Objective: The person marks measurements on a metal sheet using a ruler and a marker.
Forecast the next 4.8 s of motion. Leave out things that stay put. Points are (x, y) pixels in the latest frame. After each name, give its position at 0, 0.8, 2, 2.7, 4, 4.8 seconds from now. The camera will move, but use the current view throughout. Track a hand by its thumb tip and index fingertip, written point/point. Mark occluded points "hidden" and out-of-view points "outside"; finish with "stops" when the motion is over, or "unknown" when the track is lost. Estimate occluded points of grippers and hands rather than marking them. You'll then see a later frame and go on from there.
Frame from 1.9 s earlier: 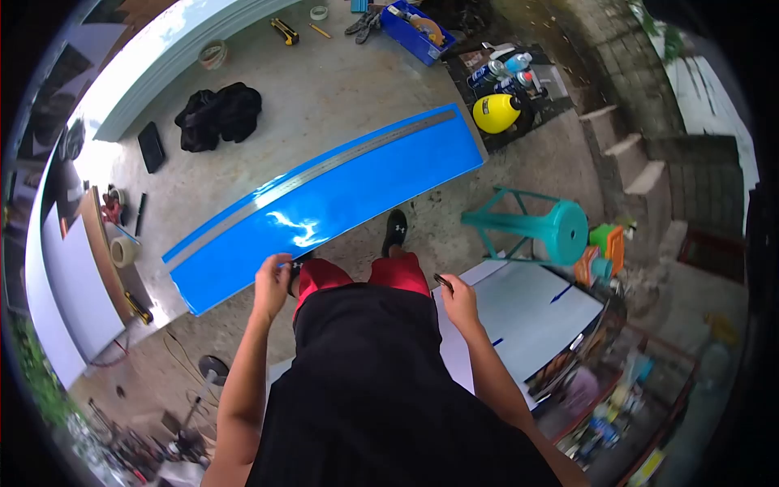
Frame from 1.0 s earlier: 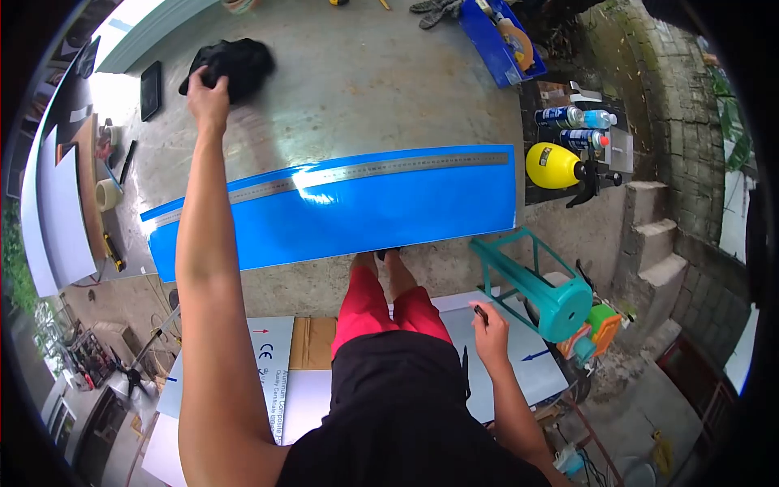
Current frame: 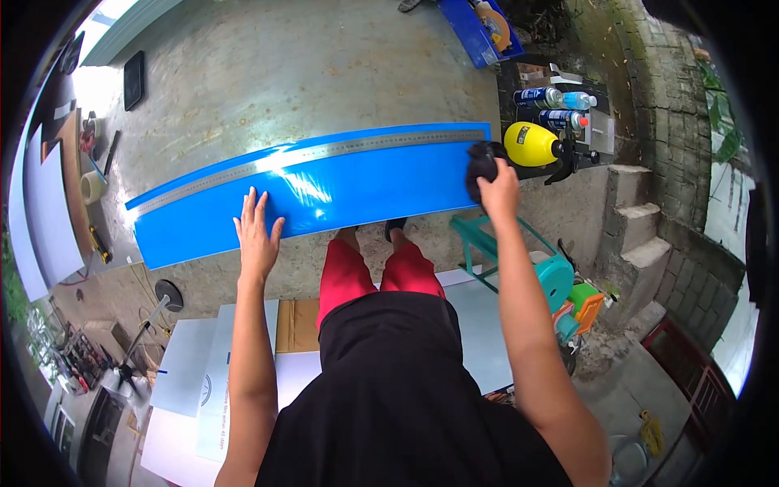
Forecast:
black cloth: (484, 170) (223, 62) (330, 34) (310, 66) stops
black marker pen: hidden (493, 194) (505, 191) (486, 152) (481, 114) (482, 112)
long steel ruler: (296, 156) (296, 156) (296, 156) (340, 146) (333, 145) (333, 143)
left hand: (282, 221)/(266, 193) (201, 66)/(199, 41) (294, 14)/(280, 6) (327, 160)/(326, 142) (318, 162)/(316, 142) (318, 160)/(315, 141)
right hand: (479, 179)/(493, 161) (493, 193)/(491, 182) (506, 191)/(509, 175) (490, 154)/(483, 136) (474, 129)/(479, 125) (475, 128)/(479, 125)

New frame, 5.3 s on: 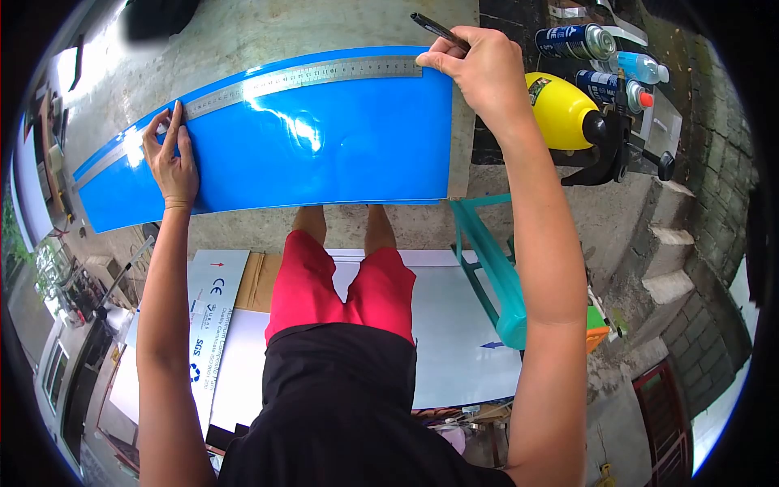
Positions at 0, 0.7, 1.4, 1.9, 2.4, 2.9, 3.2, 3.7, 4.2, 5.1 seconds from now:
black marker pen: (439, 30) (441, 31) (441, 31) (440, 30) (436, 30) (438, 29) (458, 34) (513, 45) (103, 188) (80, 212)
long steel ruler: (228, 96) (229, 96) (228, 95) (228, 94) (228, 94) (220, 97) (200, 102) (157, 121) (157, 121) (157, 133)
right hand: (421, 59)/(436, 56) (422, 58)/(434, 55) (421, 58)/(435, 55) (422, 58)/(436, 54) (417, 61)/(437, 58) (417, 58)/(445, 53) (436, 55)/(460, 54) (466, 39)/(494, 48) (96, 179)/(113, 178) (84, 209)/(79, 206)

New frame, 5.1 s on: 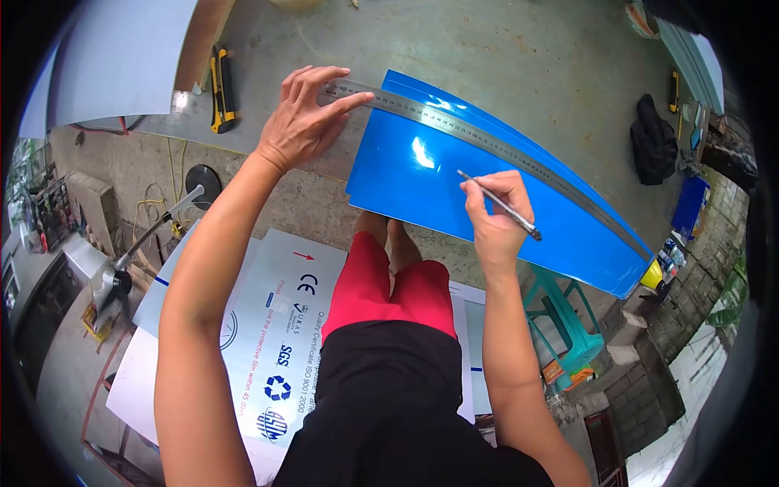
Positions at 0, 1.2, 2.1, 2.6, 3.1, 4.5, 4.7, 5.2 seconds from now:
black marker pen: (499, 205) (492, 160) (488, 161) (487, 162) (486, 164) (493, 163) (470, 164) (457, 142)
long steel ruler: (505, 151) (481, 138) hidden hidden (472, 135) (478, 136) (471, 133) (450, 124)
right hand: (464, 186)/(478, 182) (460, 143)/(466, 140) unknown

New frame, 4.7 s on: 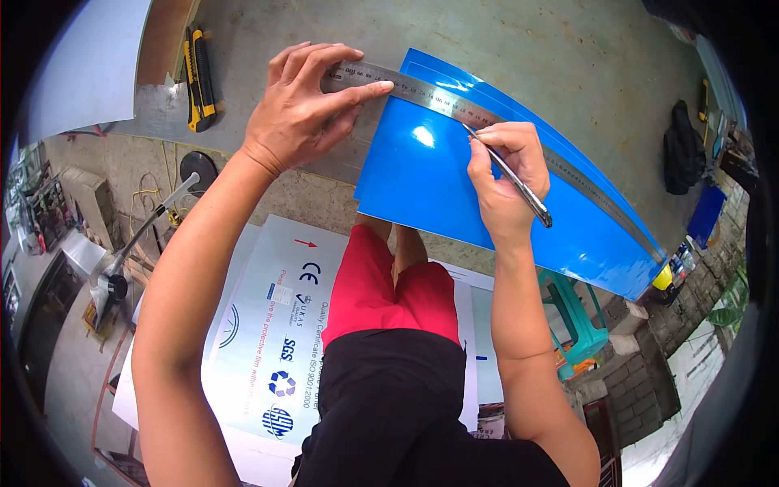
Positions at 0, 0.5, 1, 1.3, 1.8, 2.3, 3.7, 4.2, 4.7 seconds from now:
black marker pen: (509, 174) (494, 145) (493, 149) (491, 149) (491, 149) (491, 149) (501, 147) (494, 146) (492, 145)
long steel ruler: (493, 122) (463, 105) stops
right hand: (473, 143)/(483, 136) (447, 121)/(461, 119) stops

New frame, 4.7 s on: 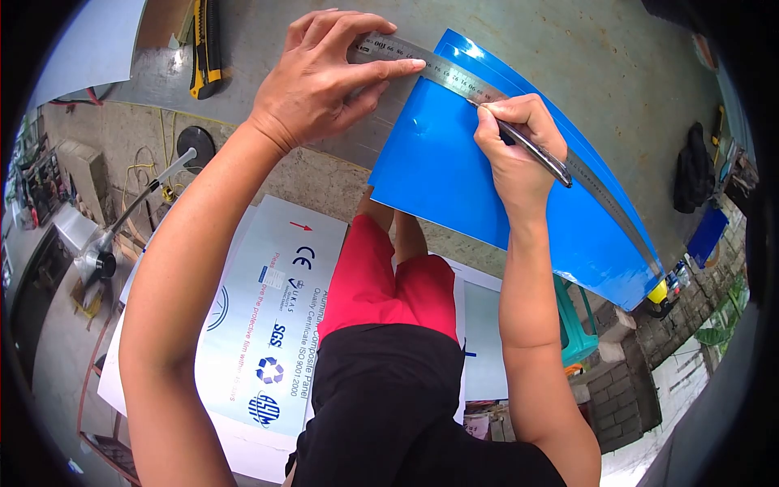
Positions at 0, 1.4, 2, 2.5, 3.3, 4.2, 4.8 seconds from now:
black marker pen: (523, 142) (544, 147) (523, 148) (519, 147) (517, 138) (512, 138) (510, 139)
right hand: (479, 110)/(490, 113) (503, 117)/(516, 114) (475, 116)/(487, 114) (472, 114)/(485, 114) (468, 107)/(481, 108) stops

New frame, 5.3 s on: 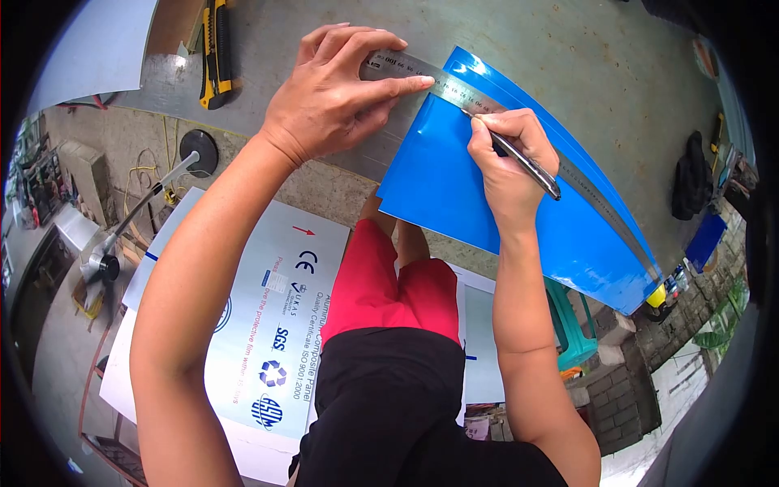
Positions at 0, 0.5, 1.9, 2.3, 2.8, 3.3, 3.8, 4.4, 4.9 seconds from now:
black marker pen: (515, 155) (557, 149) (508, 146) (507, 147) (505, 147) (504, 147) (512, 144) (508, 145) (506, 148)
long steel ruler: (499, 113) (501, 116) (482, 98) stops
right hand: (472, 122)/(484, 124) (518, 122)/(529, 123) (461, 118)/(474, 117) stops

